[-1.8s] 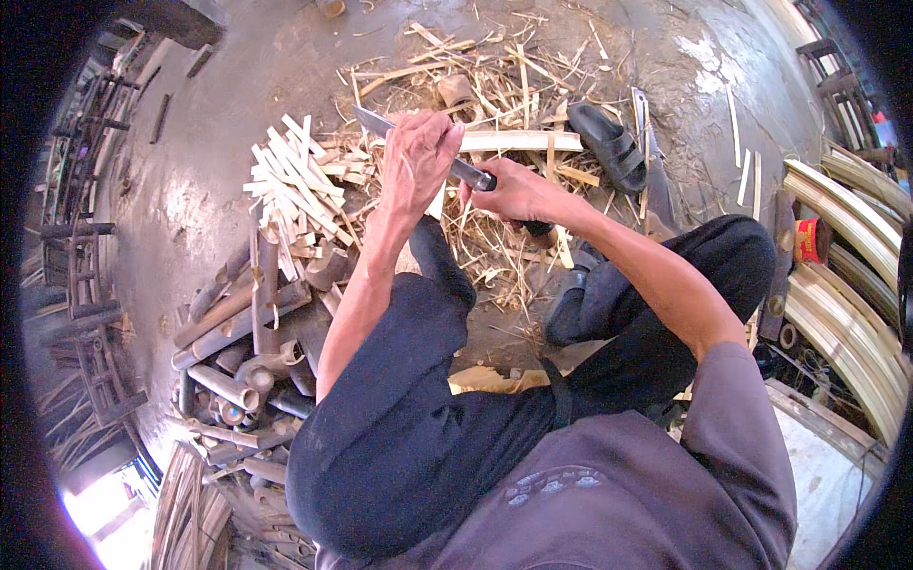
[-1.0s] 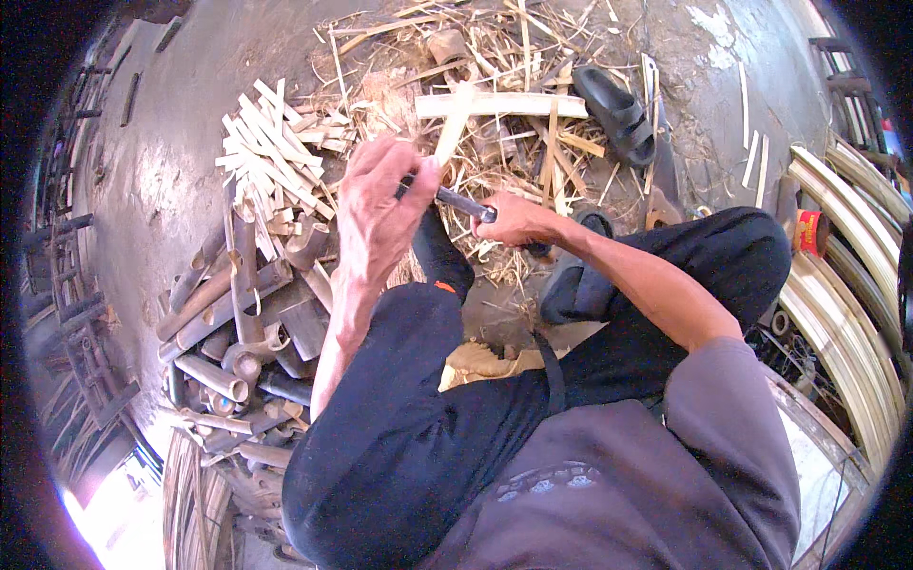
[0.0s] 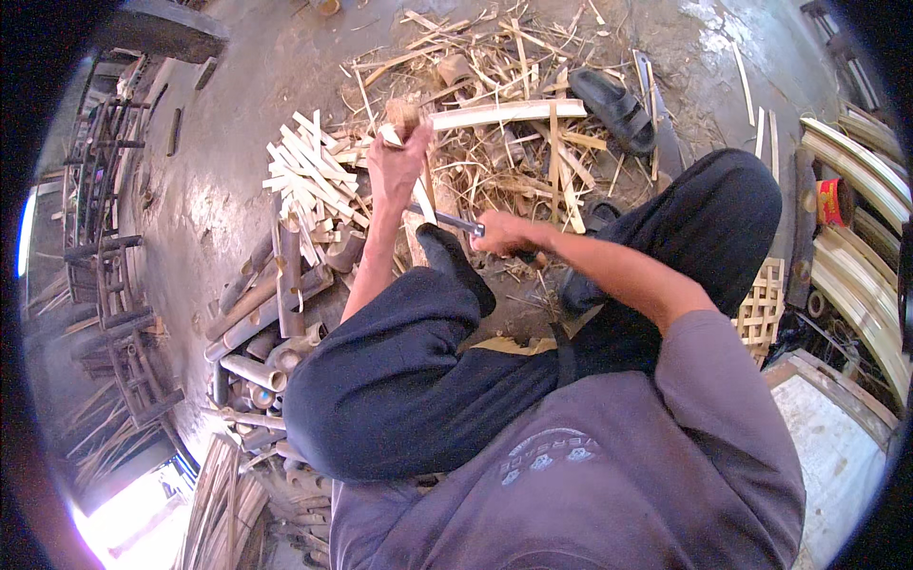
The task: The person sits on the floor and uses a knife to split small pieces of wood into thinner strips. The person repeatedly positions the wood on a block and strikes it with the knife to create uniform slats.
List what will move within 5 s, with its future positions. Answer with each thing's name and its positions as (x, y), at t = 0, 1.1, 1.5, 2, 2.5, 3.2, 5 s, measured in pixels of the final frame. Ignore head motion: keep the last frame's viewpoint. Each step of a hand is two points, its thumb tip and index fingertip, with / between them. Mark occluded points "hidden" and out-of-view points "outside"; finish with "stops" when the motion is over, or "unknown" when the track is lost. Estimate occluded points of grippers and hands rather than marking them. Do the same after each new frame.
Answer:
large knife with black handle: (448, 219) (488, 248) (412, 212) (429, 234) (436, 228) (468, 195) (494, 182)
pale bamboo slat: (402, 160) (254, 219) (360, 257) (363, 252) (360, 251) (387, 227) hidden
pale flat bamboo strip: (424, 164) (326, 272) (382, 302) (382, 302) (382, 302) (382, 302) (390, 290)
left hand: (428, 128)/(422, 138) (208, 255)/(222, 248) (319, 272)/(343, 265) (324, 271)/(352, 263) (322, 270)/(349, 261) (380, 210)/(374, 200) (385, 286)/(352, 285)
right hand: (478, 241)/(484, 241) (506, 254)/(507, 242) (466, 248)/(453, 219) (458, 246)/(480, 248) (475, 238)/(496, 240) (488, 228)/(502, 213) (528, 210)/(541, 206)

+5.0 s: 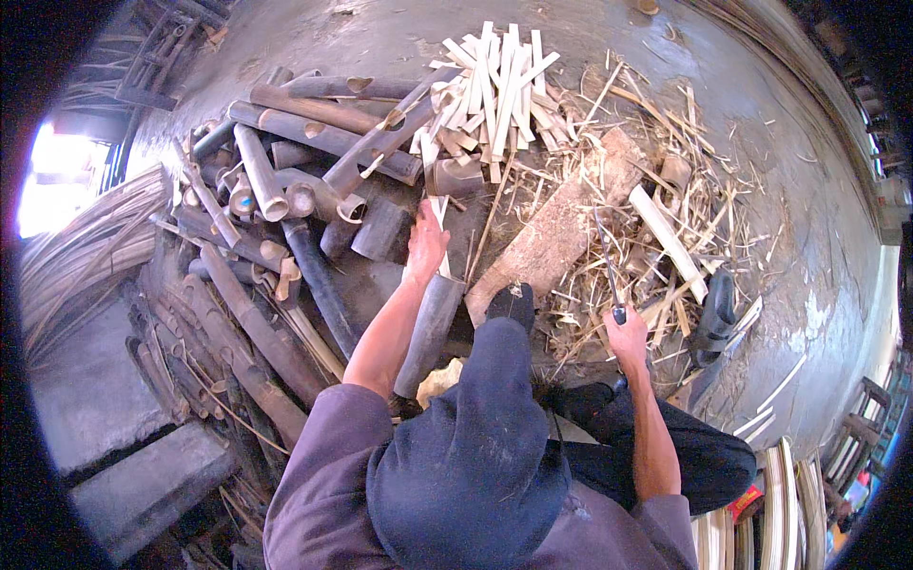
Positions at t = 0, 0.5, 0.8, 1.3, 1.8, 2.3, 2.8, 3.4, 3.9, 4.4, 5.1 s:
large knife with black handle: (609, 268) (600, 280) (590, 284) (534, 242) (577, 265) (565, 228) (718, 238) (658, 230) (642, 233) (639, 237) (639, 229)
pale flat bamboo strip: (439, 235) (439, 165) (513, 197) (501, 221) (511, 210) (515, 212) (494, 249) (535, 192) (597, 243) (605, 248) (609, 247)
left hand: (444, 231)/(421, 201) (465, 168)/(467, 152) (470, 178)/(484, 170) (448, 206)/(461, 210) (477, 192)/(488, 190) (531, 216)/(537, 198) (474, 319)/(492, 278) (523, 168)/(558, 158) (592, 234)/(596, 257) (605, 239)/(604, 260) (608, 237)/(609, 259)
right hand: (608, 313)/(615, 319) (594, 306)/(603, 312) (571, 299)/(576, 314) (537, 291)/(540, 301) (573, 291)/(572, 306) (580, 282)/(593, 274) (696, 248)/(698, 259) (635, 314)/(655, 271) (656, 295)/(609, 303) (654, 299)/(607, 326) (646, 300)/(620, 273)

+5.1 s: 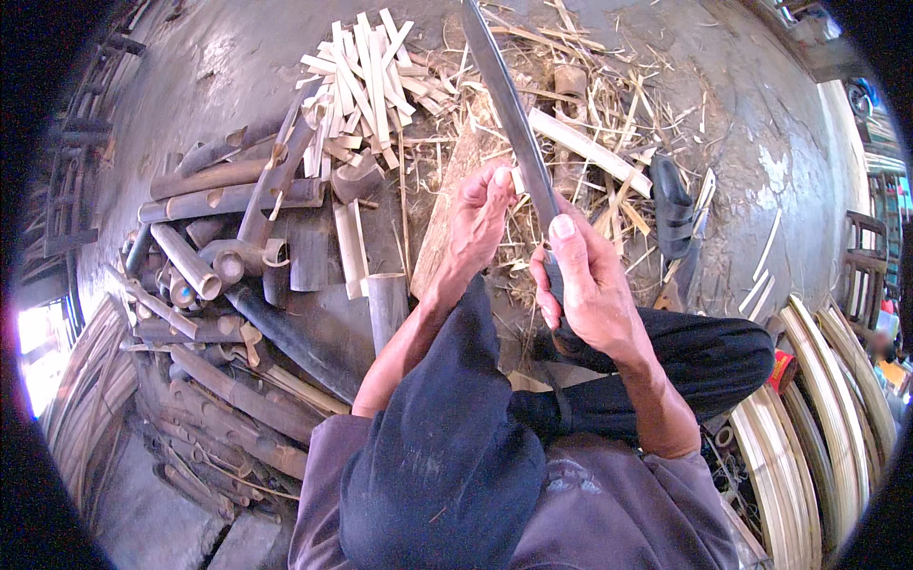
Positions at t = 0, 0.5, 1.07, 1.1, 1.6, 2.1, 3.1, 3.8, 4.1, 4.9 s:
large knife with black handle: (525, 150) (506, 125) (501, 125) (501, 119) (486, 116) (477, 113) (499, 172) (506, 171) (519, 174) (493, 180)
pale flat bamboo strip: (515, 181) (513, 178) (503, 171) (504, 166) (490, 178) (491, 170) (500, 180) (512, 113) (523, 121) (465, 155)
thin tan bamboo strip: hidden hidden hidden hidden hidden hidden hidden (569, 133) (588, 135) (575, 131)
left hand: (505, 171)/(519, 193) (502, 162)/(519, 182) (484, 165)/(503, 177) (484, 163)/(503, 176) (502, 160)/(497, 137) (373, 196)/(393, 175) (535, 131)/(512, 111) (522, 107)/(522, 94) (532, 116)/(535, 96) (487, 139)/(487, 113)
right hand: (561, 219)/(529, 202) (544, 222)/(530, 178) (528, 216)/(518, 168) (531, 220)/(519, 172) (548, 213)/(538, 173) (537, 214)/(520, 174) (507, 214)/(508, 193) (514, 209)/(509, 208) (528, 214)/(524, 217) (514, 230)/(520, 232)

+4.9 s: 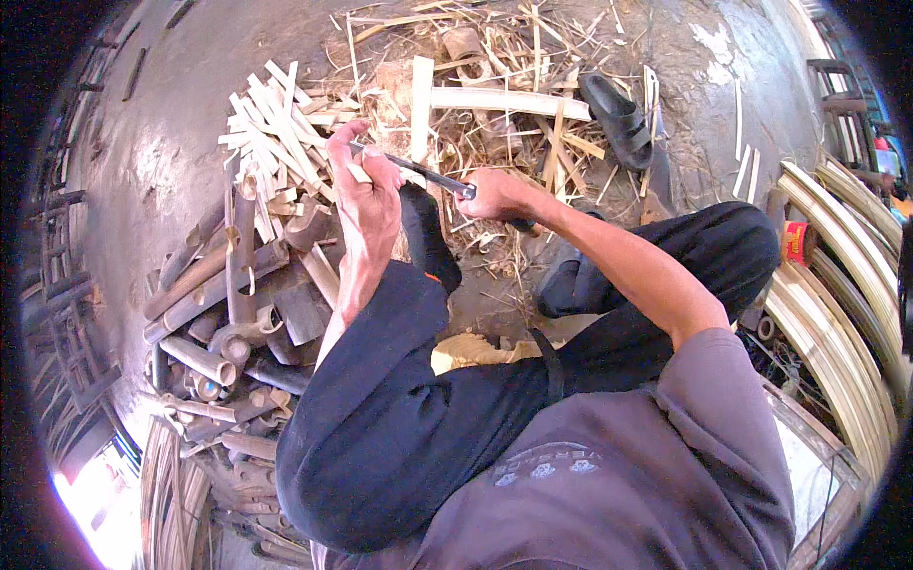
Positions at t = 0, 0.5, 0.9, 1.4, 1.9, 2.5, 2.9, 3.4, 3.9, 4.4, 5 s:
large knife with black handle: (424, 172) (426, 180) (430, 203) (438, 204) (436, 211) (461, 204) (450, 212) (400, 243) (422, 220) (429, 207) (383, 192)
pale flat bamboo strip: (364, 172) (378, 207) (368, 209) (396, 127) (393, 145) (312, 234) (312, 247) (346, 268) (346, 272) (349, 262) (329, 267)
thin tan bamboo strip: (421, 111) (425, 114) (420, 122) (412, 95) (404, 115) (366, 120) stops
left hand: (376, 149)/(367, 124) (369, 186)/(358, 162) (372, 184)/(344, 158) (434, 111)/(428, 123) (432, 123)/(427, 139) (272, 211)/(289, 202) (282, 231)/(273, 217) (323, 276)/(342, 263) (329, 272)/(349, 261) (329, 263)/(345, 252) (305, 248)/(310, 231)
right hand: (463, 209)/(471, 208) (464, 214)/(471, 212) (462, 227)/(476, 227) (457, 232)/(461, 222) (469, 232)/(466, 222) (467, 234)/(474, 221) (479, 252)/(474, 239) (439, 272)/(436, 256) (457, 259)/(457, 246) (467, 247)/(471, 239) (424, 252)/(430, 228)

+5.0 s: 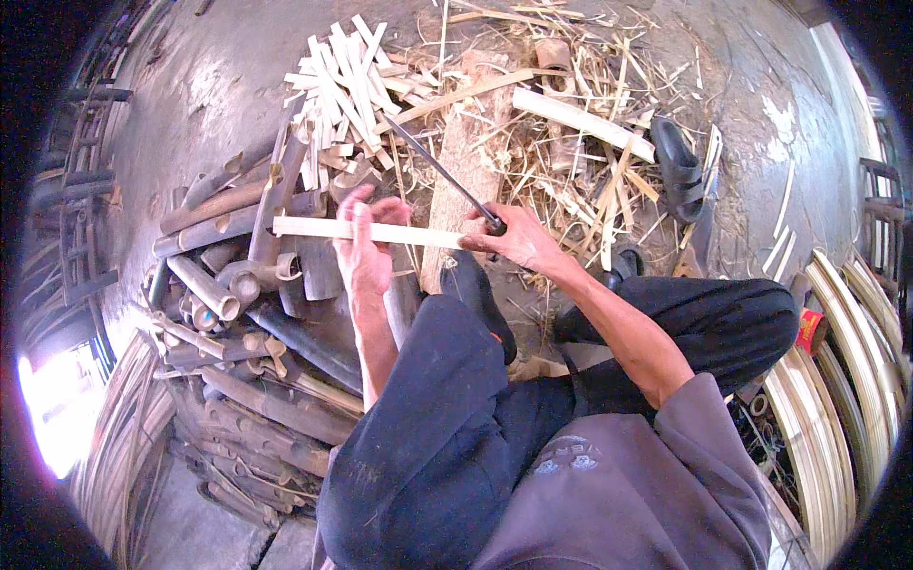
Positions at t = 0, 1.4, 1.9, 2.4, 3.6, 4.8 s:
large knife with black handle: (444, 174) (443, 272) (464, 255) (486, 215) (506, 213) (431, 106)
pale flat bamboo strip: (371, 232) (439, 261) (437, 261) (439, 260) (363, 75) hidden
thin tan bamboo strip: (456, 95) (456, 95) (456, 95) (456, 95) (456, 95) (479, 212)
left hand: (353, 206)/(362, 191) (437, 298)/(447, 290) (436, 294)/(449, 272) (438, 294)/(450, 271) (384, 118)/(374, 98) (447, 271)/(443, 296)
right hand: (470, 244)/(479, 222) (509, 293)/(489, 266) (527, 259)/(522, 243) (531, 237)/(528, 226) (532, 255)/(534, 247) (468, 181)/(455, 130)

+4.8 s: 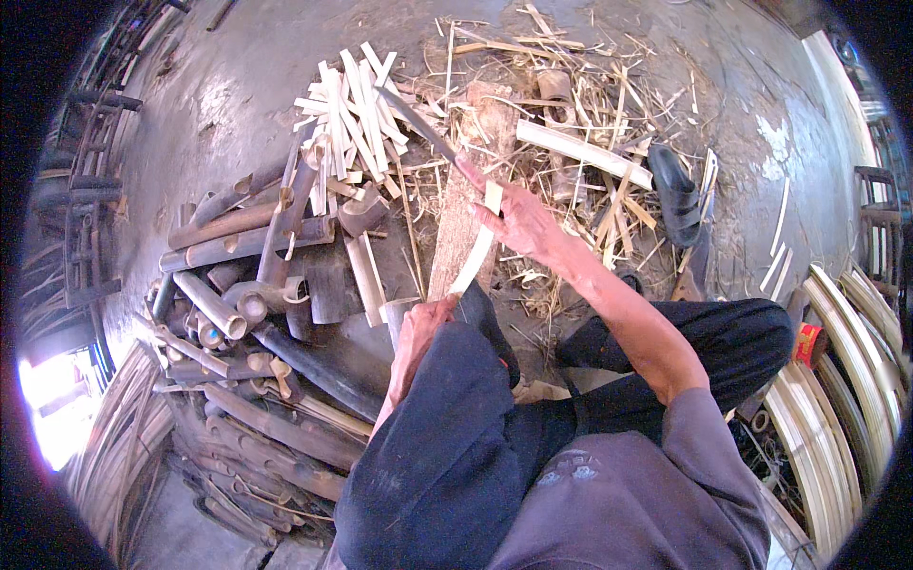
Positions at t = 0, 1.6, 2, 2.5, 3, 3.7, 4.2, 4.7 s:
large knife with black handle: (435, 140) (529, 138) (486, 164) (463, 284) (502, 226) (482, 259) (492, 234) (495, 222)
thin tan bamboo strip: (481, 242) (468, 260) (406, 204) (448, 270) (447, 283) (451, 265) stops
left hand: (449, 299)/(446, 323) (420, 313)/(416, 317) (416, 237)/(377, 225) (435, 296)/(443, 297) (439, 302)/(451, 290) (431, 305)/(427, 319) (440, 299)/(430, 313) (435, 296)/(426, 310)
right hand: (470, 212)/(458, 163) (564, 186)/(564, 165) (499, 217)/(501, 206) (521, 302)/(505, 285) (545, 262)/(545, 248) (530, 288)/(524, 271) (536, 267)/(534, 252) (538, 256)/(536, 245)

